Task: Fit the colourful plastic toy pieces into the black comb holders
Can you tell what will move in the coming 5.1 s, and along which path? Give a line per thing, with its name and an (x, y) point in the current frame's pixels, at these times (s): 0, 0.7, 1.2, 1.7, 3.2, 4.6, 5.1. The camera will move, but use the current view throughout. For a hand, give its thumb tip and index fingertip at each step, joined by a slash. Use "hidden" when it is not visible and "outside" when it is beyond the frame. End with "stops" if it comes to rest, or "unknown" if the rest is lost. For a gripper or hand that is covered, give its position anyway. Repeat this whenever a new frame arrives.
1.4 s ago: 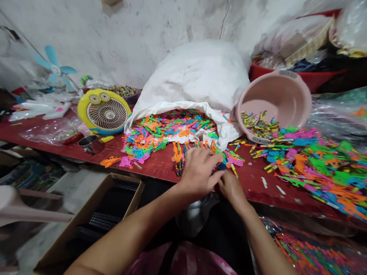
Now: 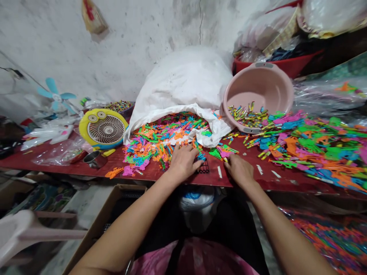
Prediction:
black comb holder with colourful toy pieces: (191, 163) (181, 167) (179, 165) (179, 162) (182, 161) (183, 156) (181, 163)
pink and orange toy piece: (225, 155) (225, 154) (195, 163) (198, 166) (169, 168) hidden hidden
left hand: (202, 160)/(198, 156) (186, 178)/(181, 177) (186, 171)/(165, 162) (175, 167)/(173, 159) (176, 170)/(178, 165) (183, 163)/(181, 166) (166, 168)/(169, 162)
right hand: (226, 161)/(230, 161) (225, 167)/(228, 167) (196, 167)/(200, 168) (198, 169)/(200, 170) (184, 172)/(188, 174) (185, 170)/(186, 170) (189, 176)/(191, 168)

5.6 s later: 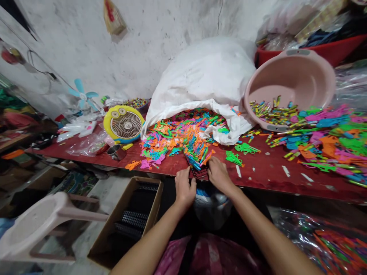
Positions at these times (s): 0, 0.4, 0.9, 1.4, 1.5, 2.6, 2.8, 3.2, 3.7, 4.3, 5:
black comb holder with colourful toy pieces: (198, 163) (198, 159) (198, 155) (198, 155) (198, 155) (198, 155) (198, 155) (196, 153) (199, 152) (200, 155) (197, 156)
green and pink toy piece: hidden hidden hidden hidden hidden (232, 156) (228, 155) (223, 158) (221, 153) (220, 151) (218, 155)
left hand: (193, 178)/(192, 167) (203, 175)/(204, 166) (218, 173)/(221, 167) (224, 174)/(228, 170) (224, 174)/(229, 171) (223, 171)/(224, 168) (212, 171)/(215, 165) (194, 161)/(198, 154) (206, 147)/(204, 142) (208, 147)/(204, 147) (207, 145)/(203, 148)
right hand: (210, 167)/(206, 160) (226, 160)/(219, 151) (297, 156)/(303, 162) (289, 159)/(292, 164) (288, 159)/(290, 163) (224, 164)/(226, 172) (219, 161)/(221, 170) (215, 164)/(217, 172) (212, 160)/(216, 165) (215, 157)/(218, 163) (214, 162)/(214, 167)

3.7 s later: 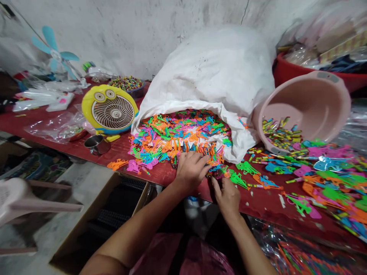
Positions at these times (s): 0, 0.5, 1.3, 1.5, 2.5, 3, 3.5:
black comb holder with colourful toy pieces: (198, 164) (199, 168) (196, 168) (196, 165) hidden hidden (189, 159)
left hand: (212, 166)/(210, 159) (215, 167)/(209, 164) (214, 166)/(207, 165) (212, 165)/(205, 166) unknown

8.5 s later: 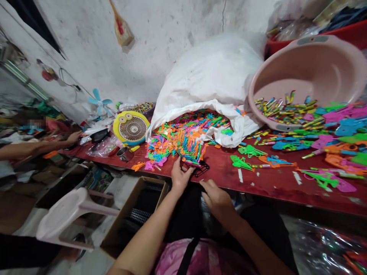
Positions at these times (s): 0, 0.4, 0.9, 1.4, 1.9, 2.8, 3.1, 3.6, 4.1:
green toy piece with orange tip: (241, 163) (241, 163) (241, 163) (241, 163) (241, 163) (226, 175) (212, 185) (210, 171) (205, 163)
left hand: (194, 166)/(184, 157) (194, 163)/(187, 153) (187, 170)/(186, 164) (192, 169)/(190, 165) (184, 169)/(185, 164) (201, 183)/(205, 171) (204, 180)/(206, 175) (198, 179)/(198, 174) (197, 183)/(194, 173)
right hand: (205, 191)/(199, 183) (250, 170)/(248, 165) (249, 153)/(252, 154) (252, 151)/(253, 150) (254, 151)/(255, 148) (233, 175)/(237, 177) (215, 175)/(215, 185) (205, 172)/(203, 168) (200, 165)/(200, 160)

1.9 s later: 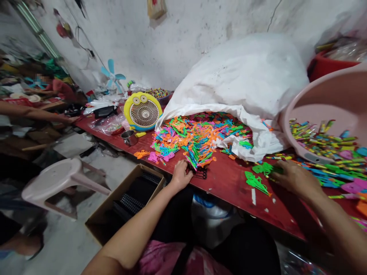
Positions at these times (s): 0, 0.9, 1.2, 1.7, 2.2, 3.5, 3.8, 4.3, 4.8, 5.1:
green toy piece with orange tip: (256, 183) (243, 194) (224, 199) (224, 183) (220, 172) (200, 190) (201, 193) (201, 189) (230, 176) (222, 168)
left hand: (190, 171)/(193, 166) (212, 194)/(220, 183) (216, 192)/(218, 186) (209, 188)/(208, 182) (204, 190)/(202, 178) (207, 187)/(205, 188) (207, 191)/(206, 196) (210, 195)/(209, 196) (184, 172)/(183, 169) (190, 172)/(185, 160)
right hand: (272, 172)/(273, 170) (255, 197)/(255, 199) (235, 193)/(229, 202) (219, 183)/(216, 177) (213, 173)/(212, 167) (207, 208)/(203, 203) (208, 212)/(205, 209) (205, 208)/(204, 208) (214, 180)/(215, 176) (209, 171)/(210, 169)

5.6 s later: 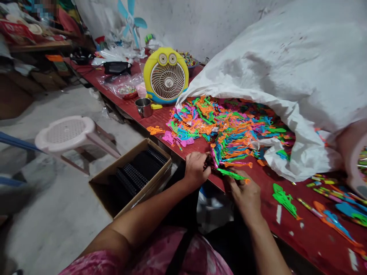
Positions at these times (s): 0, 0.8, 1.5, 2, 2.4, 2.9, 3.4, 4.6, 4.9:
black comb holder with colourful toy pieces: (218, 157) (225, 149) (229, 150) (226, 144) (232, 145) (226, 153) (227, 148) (235, 167) (236, 164)
left hand: (210, 166)/(210, 157) (239, 173)/(237, 170) (242, 166)/(233, 167) (238, 163)/(227, 163) (240, 164)/(231, 165) (245, 171)/(237, 161) (242, 162)/(233, 162) (215, 186)/(221, 177) (232, 204)/(238, 189)
right hand: (230, 176)/(227, 170) (228, 173)/(227, 174) (228, 168)/(225, 167) (224, 166)/(223, 166) (225, 166)/(222, 166) (225, 174)/(226, 170) (225, 164)/(222, 164) (243, 195)/(238, 182) (253, 197)/(246, 181)

